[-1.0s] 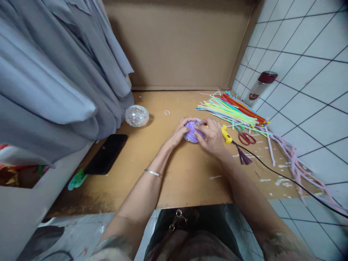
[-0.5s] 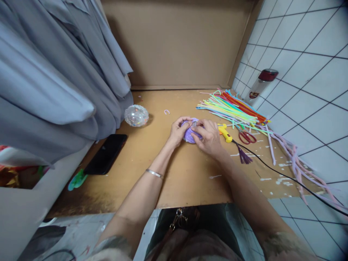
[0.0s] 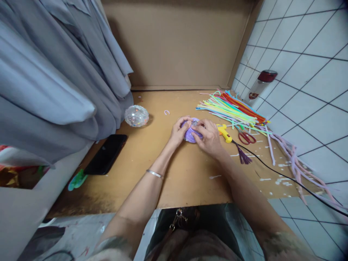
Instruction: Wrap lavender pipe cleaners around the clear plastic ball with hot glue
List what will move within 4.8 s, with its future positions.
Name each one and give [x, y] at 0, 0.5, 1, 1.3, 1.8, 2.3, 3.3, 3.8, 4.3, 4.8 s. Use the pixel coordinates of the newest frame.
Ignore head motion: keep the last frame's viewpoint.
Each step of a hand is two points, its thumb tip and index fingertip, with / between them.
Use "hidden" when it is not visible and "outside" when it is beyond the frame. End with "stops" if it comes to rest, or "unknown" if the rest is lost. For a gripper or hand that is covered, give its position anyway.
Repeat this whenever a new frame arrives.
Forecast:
left hand: [191, 121]/[192, 122] [192, 125]/[195, 122] [197, 138]/[196, 122] stops
right hand: [193, 132]/[191, 130] [196, 130]/[193, 127] [198, 130]/[192, 125] [198, 130]/[190, 124] [198, 130]/[190, 125] [201, 129]/[194, 123] [200, 129]/[194, 126] [243, 106]/[238, 108] unknown

